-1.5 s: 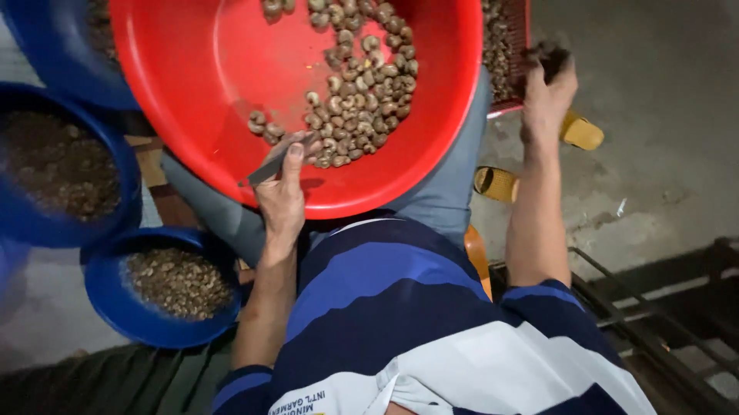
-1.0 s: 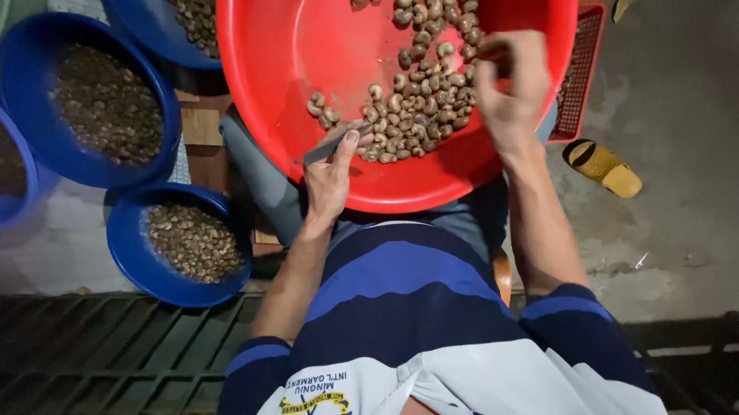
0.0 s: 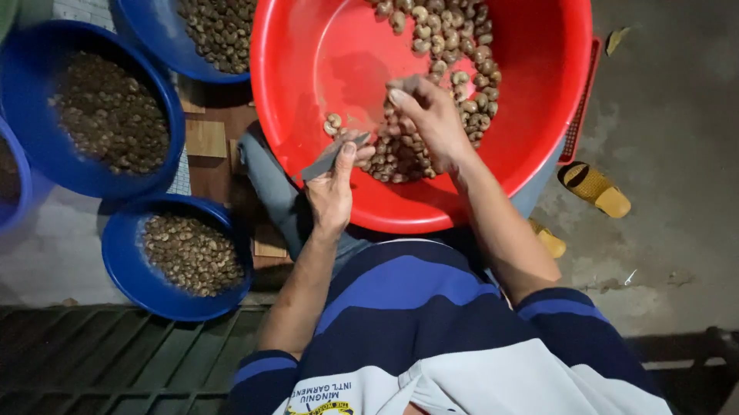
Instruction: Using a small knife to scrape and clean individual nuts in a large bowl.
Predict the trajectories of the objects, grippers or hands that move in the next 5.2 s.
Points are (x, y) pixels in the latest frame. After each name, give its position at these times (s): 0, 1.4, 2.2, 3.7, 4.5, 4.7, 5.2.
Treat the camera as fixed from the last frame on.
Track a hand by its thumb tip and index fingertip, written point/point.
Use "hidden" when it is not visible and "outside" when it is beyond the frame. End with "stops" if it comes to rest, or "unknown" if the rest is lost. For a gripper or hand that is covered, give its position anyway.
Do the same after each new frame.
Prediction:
small dark metal knife: (331, 157) (359, 172) (356, 171) (353, 170) (347, 166) (350, 165) (372, 169)
brown cashew nut: (395, 86) (406, 155) (400, 149) hidden hidden hidden hidden
left hand: (351, 149)/(356, 135) (392, 165)/(397, 151) (386, 163)/(391, 150) (378, 164)/(380, 150) (374, 156)/(377, 146) (374, 157)/(378, 147) (396, 165)/(400, 152)
right hand: (394, 97)/(391, 84) (402, 164)/(416, 144) (399, 158)/(394, 151) (590, 130)/(611, 112) (398, 169)/(389, 158) (396, 173)/(392, 159) (402, 163)/(396, 157)

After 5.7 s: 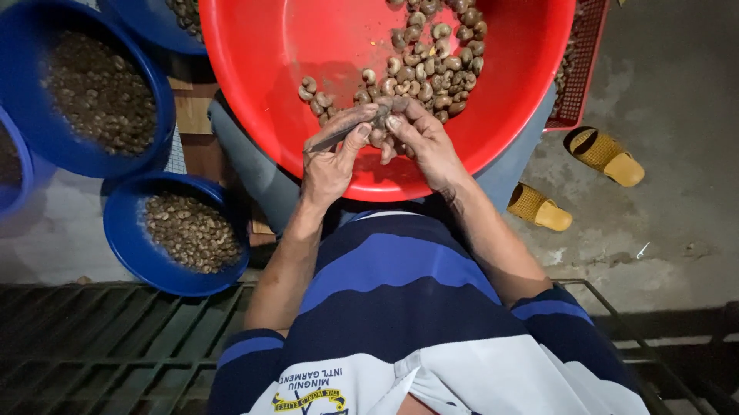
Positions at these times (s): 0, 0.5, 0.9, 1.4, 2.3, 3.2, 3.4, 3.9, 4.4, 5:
small dark metal knife: (341, 136) (337, 140) (336, 139) (327, 136) (324, 130) (315, 129) (316, 128) (312, 130) (317, 136) (330, 135)
left hand: (368, 127)/(374, 112) (365, 127)/(371, 114) (367, 131)/(372, 118) (359, 121)/(366, 109) (349, 121)/(353, 107) (341, 117)/(346, 107) (342, 117)/(347, 107) (339, 119)/(344, 106) (348, 121)/(354, 108) (360, 122)/(363, 111)
right hand: (391, 120)/(378, 104) (385, 126)/(375, 101) (393, 116)/(377, 108) (401, 110)/(387, 111) (506, 88)/(515, 71) (372, 148)/(375, 131) (376, 146)/(375, 130) (360, 139)/(354, 121) (388, 109)/(381, 88) (380, 120)/(385, 95)

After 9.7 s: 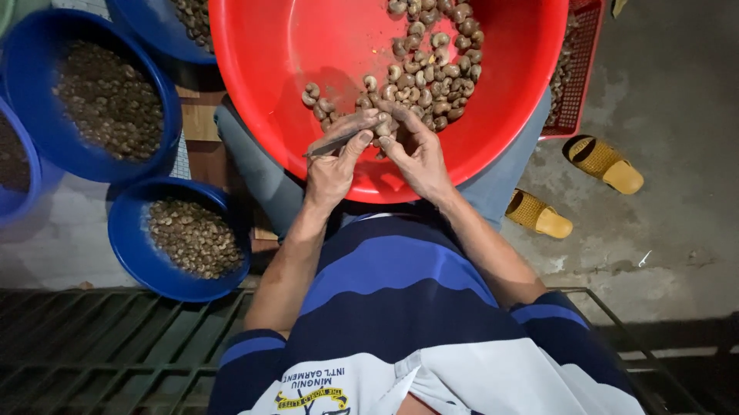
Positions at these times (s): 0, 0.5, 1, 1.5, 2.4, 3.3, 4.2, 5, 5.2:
small dark metal knife: (339, 142) (334, 140) (343, 142) (343, 143) (335, 140) (318, 136) (319, 133) (332, 143) (333, 140)
brown cashew nut: (385, 124) (383, 123) (391, 125) (388, 126) (424, 113) hidden hidden hidden hidden
brown cashew nut: hidden hidden hidden hidden hidden hidden (374, 110) (384, 128) (385, 127)
left hand: (370, 133)/(374, 119) (366, 129)/(371, 118) (376, 134)/(380, 121) (375, 137)/(379, 123) (363, 130)/(367, 116) (340, 127)/(343, 114) (344, 120)/(350, 109) (367, 136)/(373, 123) (367, 133)/(371, 122)
right hand: (383, 137)/(382, 105) (379, 138)/(387, 101) (387, 130)/(389, 113) (385, 135)/(389, 112) (419, 121)/(433, 99) (388, 111)/(376, 85) (376, 107)/(366, 101) (380, 140)/(378, 112) (381, 138)/(376, 113)

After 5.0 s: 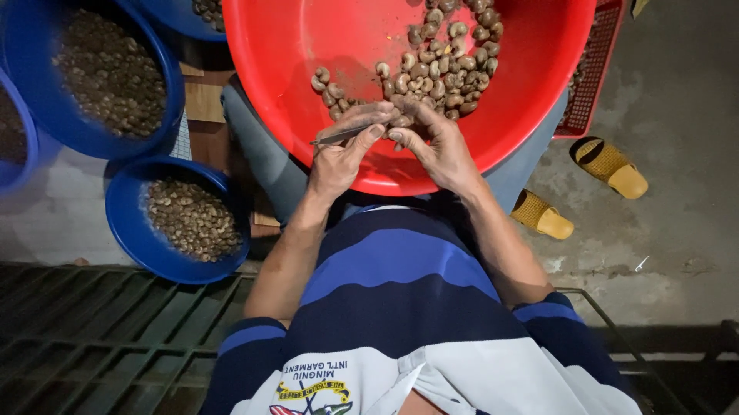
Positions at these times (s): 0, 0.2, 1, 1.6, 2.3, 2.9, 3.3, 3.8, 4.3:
small dark metal knife: (345, 133) (346, 130) (345, 127) (347, 130) (346, 123) (322, 122) (317, 119) (330, 122) (346, 129)
left hand: (383, 127)/(388, 115) (382, 125)/(387, 114) (381, 121)/(387, 110) (383, 122)/(388, 110) (368, 119)/(374, 105) (341, 114)/(347, 98) (333, 109)/(341, 91) (356, 111)/(362, 96) (378, 118)/(385, 103)
right hand: (395, 132)/(394, 103) (395, 131)/(392, 104) (400, 121)/(401, 101) (399, 125)/(394, 117) (610, 86)/(617, 73) (390, 125)/(384, 97) (371, 134)/(360, 120) (402, 102)/(399, 89) (401, 114)/(399, 92)

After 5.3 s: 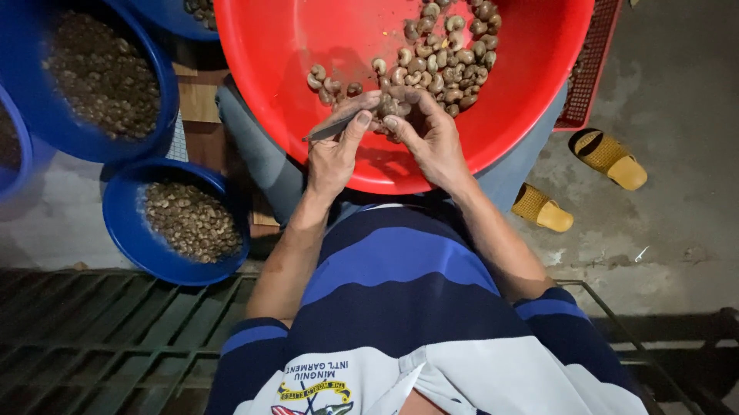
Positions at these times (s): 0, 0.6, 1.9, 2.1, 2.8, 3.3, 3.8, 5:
small dark metal knife: (337, 127) (336, 126) (340, 127) (332, 123) (332, 118) (325, 117) (340, 124) (340, 129)
left hand: (367, 114)/(376, 101) (366, 114)/(378, 102) (367, 119)/(374, 107) (355, 115)/(364, 99) (354, 110)/(361, 95) (347, 110)/(354, 93) (371, 116)/(378, 100) (373, 115)/(379, 100)
right hand: (388, 116)/(390, 93) (392, 116)/(396, 98) (400, 121)/(396, 114) (514, 104)/(527, 86) (515, 89)/(528, 68) (412, 95)/(410, 81) (396, 109)/(403, 69) (386, 119)/(387, 94)

